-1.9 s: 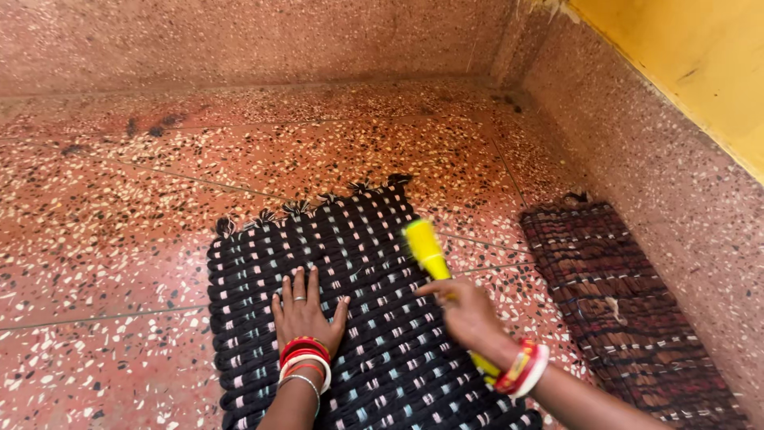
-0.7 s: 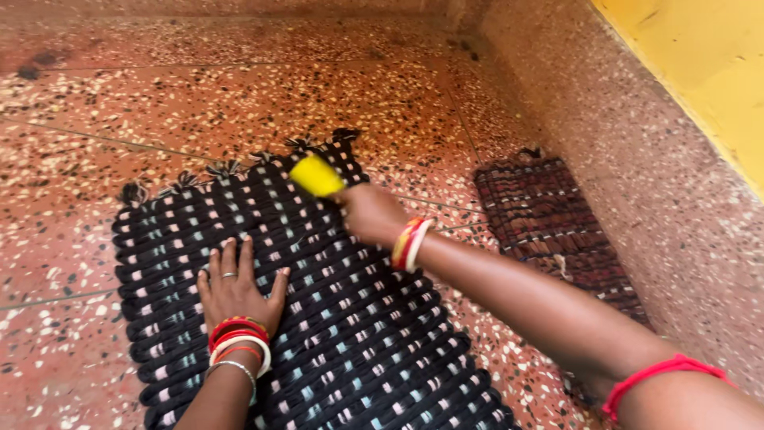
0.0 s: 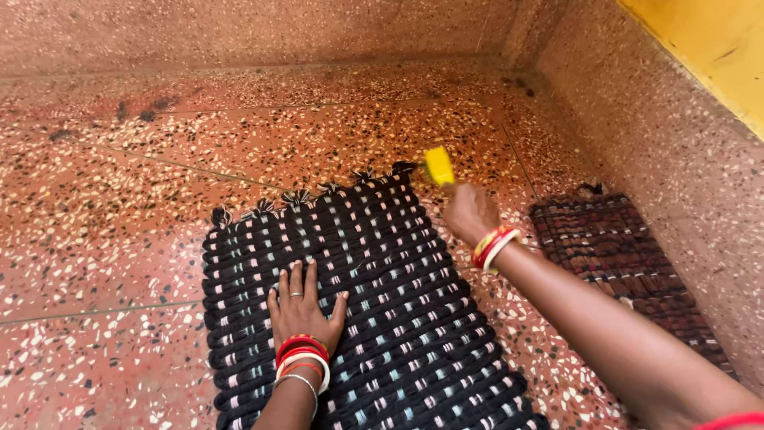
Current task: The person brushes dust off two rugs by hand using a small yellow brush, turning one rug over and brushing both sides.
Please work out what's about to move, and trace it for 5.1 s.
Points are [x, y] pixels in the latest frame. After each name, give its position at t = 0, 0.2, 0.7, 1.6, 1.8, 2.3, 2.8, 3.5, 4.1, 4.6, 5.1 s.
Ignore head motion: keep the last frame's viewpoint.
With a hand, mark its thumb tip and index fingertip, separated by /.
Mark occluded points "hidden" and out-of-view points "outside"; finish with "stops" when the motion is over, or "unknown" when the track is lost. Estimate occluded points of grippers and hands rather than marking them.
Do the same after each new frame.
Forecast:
yellow hand brush: [449, 188] [381, 252] [410, 287] [490, 293] [487, 342] [531, 403] [560, 379] [610, 401] outside outside [520, 425]
black woven rug with pale checks: [346, 337] [350, 339] [359, 337] [352, 327] [360, 329] [370, 387] [353, 375] [357, 374] [348, 371] [360, 373] [320, 334]
left hand: [343, 292]/[308, 260] [344, 293]/[310, 261] [347, 296]/[311, 264] [348, 299]/[326, 261] [359, 317]/[334, 272] outside/[381, 395] outside/[371, 374] outside/[383, 375] outside/[379, 374] outside/[401, 383] [420, 418]/[391, 359]
right hand: [445, 210]/[440, 198] [412, 262]/[389, 249] [443, 305]/[416, 295] [521, 323]/[491, 303] [524, 368]/[483, 341] outside/[538, 402] [599, 426]/[565, 385] outside/[608, 405] outside outside outside

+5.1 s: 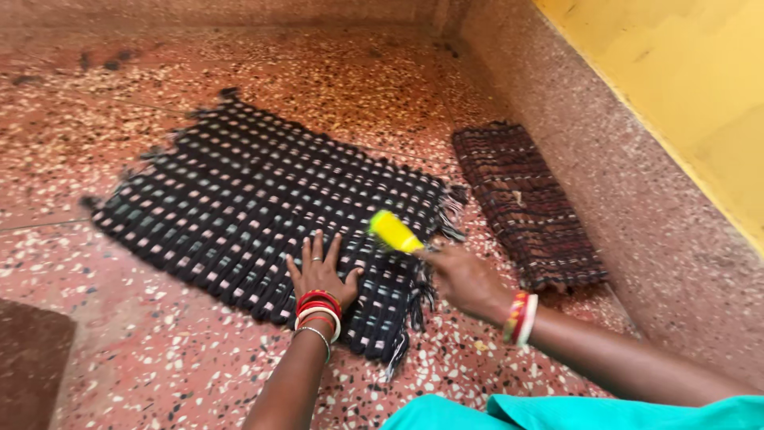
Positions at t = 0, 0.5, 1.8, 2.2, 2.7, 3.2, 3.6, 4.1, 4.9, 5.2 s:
yellow hand brush: [419, 248] [437, 250] [437, 273] [442, 243] [458, 197] [409, 254] [385, 268] [451, 208] [443, 229] [436, 236]
black woven rug with pale checks: [282, 215] [274, 221] [296, 229] [336, 244] [355, 233] [340, 267] [343, 269] [357, 255] [354, 261] [346, 267]
left hand: [358, 274]/[336, 235] [362, 267]/[336, 234] [315, 255]/[267, 244] [353, 241]/[335, 229] [308, 204]/[305, 190] [311, 284]/[266, 280] [326, 294]/[292, 278] [334, 290]/[319, 274] [316, 276]/[306, 270] [301, 266]/[300, 269]
right hand: [437, 276]/[417, 254] [459, 272]/[439, 260] [470, 288]/[446, 274] [464, 261]/[447, 242] [471, 218]/[462, 192] [427, 272]/[411, 253] [398, 293]/[372, 269] [449, 224]/[435, 219] [431, 264]/[439, 253] [419, 280]/[436, 283]

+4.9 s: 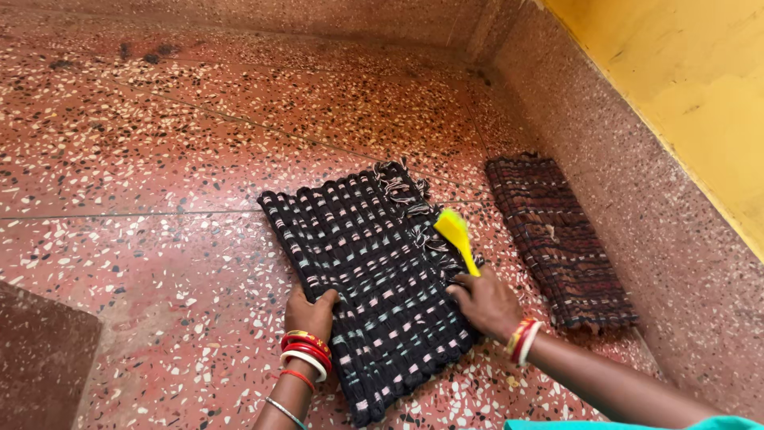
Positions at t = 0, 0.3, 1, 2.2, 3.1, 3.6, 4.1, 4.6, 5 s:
yellow hand brush: [468, 256] [460, 261] [528, 249] [434, 255] [501, 242] [507, 251] [509, 251] [489, 255] [416, 295]
black woven rug with pale checks: [372, 281] [364, 287] [409, 275] [327, 257] [331, 258] [333, 260] [335, 258] [347, 276] [343, 277]
left hand: [333, 293]/[321, 285] [319, 282]/[315, 285] [367, 304]/[328, 286] [386, 343]/[328, 268] [384, 350]/[326, 270] [382, 352]/[328, 270] [379, 355]/[331, 269] [390, 380]/[352, 285] [356, 330]/[296, 259]
right hand: [453, 291]/[460, 279] [439, 306]/[455, 311] [505, 273]/[514, 275] [446, 277]/[432, 260] [506, 256]/[500, 246] [518, 275]/[501, 260] [522, 273]/[510, 256] [500, 276]/[485, 260] [440, 313]/[419, 302]

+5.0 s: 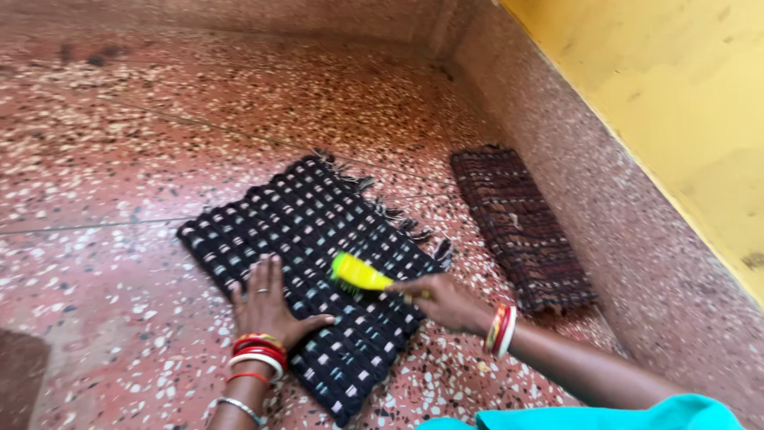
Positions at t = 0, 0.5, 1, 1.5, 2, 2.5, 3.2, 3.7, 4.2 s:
yellow hand brush: [390, 285] [371, 288] [378, 265] [380, 221] [395, 188] [378, 176] [321, 198] [360, 218] [331, 223]
black woven rug with pale checks: [318, 272] [317, 274] [318, 268] [307, 264] [318, 262] [320, 253] [321, 250] [322, 247] [310, 251]
left hand: [334, 323]/[269, 257] [330, 323]/[269, 254] [303, 283]/[265, 251] [290, 274]/[246, 245] [291, 264]/[249, 233] [294, 265]/[251, 232] [299, 264]/[257, 232] [296, 262]/[254, 234] [321, 270]/[300, 294]
right hand: [414, 301]/[393, 292] [389, 296]/[367, 286] [400, 280]/[379, 265] [399, 243]/[382, 228] [408, 204]/[401, 194] [386, 193]/[374, 184] [340, 205]/[322, 200] [386, 219]/[369, 221] [358, 238]/[330, 229]

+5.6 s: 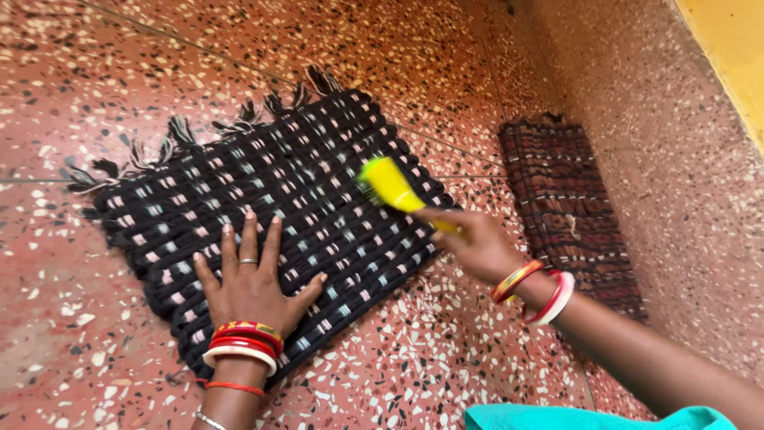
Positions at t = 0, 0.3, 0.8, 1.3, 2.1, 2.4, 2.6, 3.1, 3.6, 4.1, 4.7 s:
yellow hand brush: [419, 209] [423, 207] [439, 220] [434, 238] [515, 225] [441, 301] [458, 276] [482, 240] [463, 262] [456, 268] [491, 275]
black woven rug with pale checks: [275, 225] [283, 220] [284, 223] [282, 219] [289, 219] [294, 243] [304, 269] [367, 291] [363, 294] [328, 258] [324, 250]
left hand: [322, 281]/[276, 213] [322, 275]/[274, 210] [322, 275]/[273, 212] [328, 283]/[281, 214] [310, 287]/[248, 223] [315, 304]/[246, 244] [340, 326]/[277, 288] [357, 377]/[338, 272] [358, 369]/[327, 274] [357, 330]/[308, 255] [346, 331]/[301, 252]
right hand: [433, 237]/[418, 210] [449, 239]/[435, 210] [471, 246]/[452, 220] [474, 264]/[449, 237] [540, 253]/[522, 229] [482, 328]/[459, 297] [495, 300]/[470, 277] [509, 263]/[490, 240] [487, 289]/[471, 266] [496, 301]/[464, 273] [508, 307]/[481, 286]

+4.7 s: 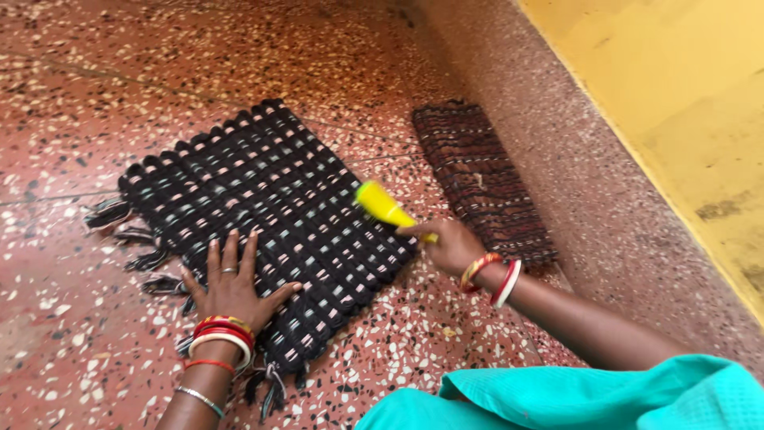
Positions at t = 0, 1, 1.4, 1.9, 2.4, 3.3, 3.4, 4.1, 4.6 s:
yellow hand brush: [406, 221] [401, 275] [396, 303] [458, 231] [417, 215] [401, 215] [362, 255] [379, 221] [393, 252]
black woven rug with pale checks: [269, 225] [277, 227] [279, 226] [279, 227] [277, 221] [251, 223] [245, 217] [234, 223] [287, 240]
left hand: [298, 288]/[250, 230] [302, 288]/[252, 230] [304, 286]/[255, 227] [309, 281]/[255, 225] [335, 338]/[339, 271] [320, 294]/[287, 270] [332, 309]/[295, 258] [322, 335]/[309, 287] [270, 364]/[272, 347]
right hand: [423, 243]/[400, 231] [429, 293]/[400, 286] [426, 328]/[400, 323] [470, 262]/[459, 252] [445, 237]/[428, 215] [426, 237]/[411, 222] [400, 262]/[380, 250] [412, 232]/[386, 223] [412, 272]/[389, 257]

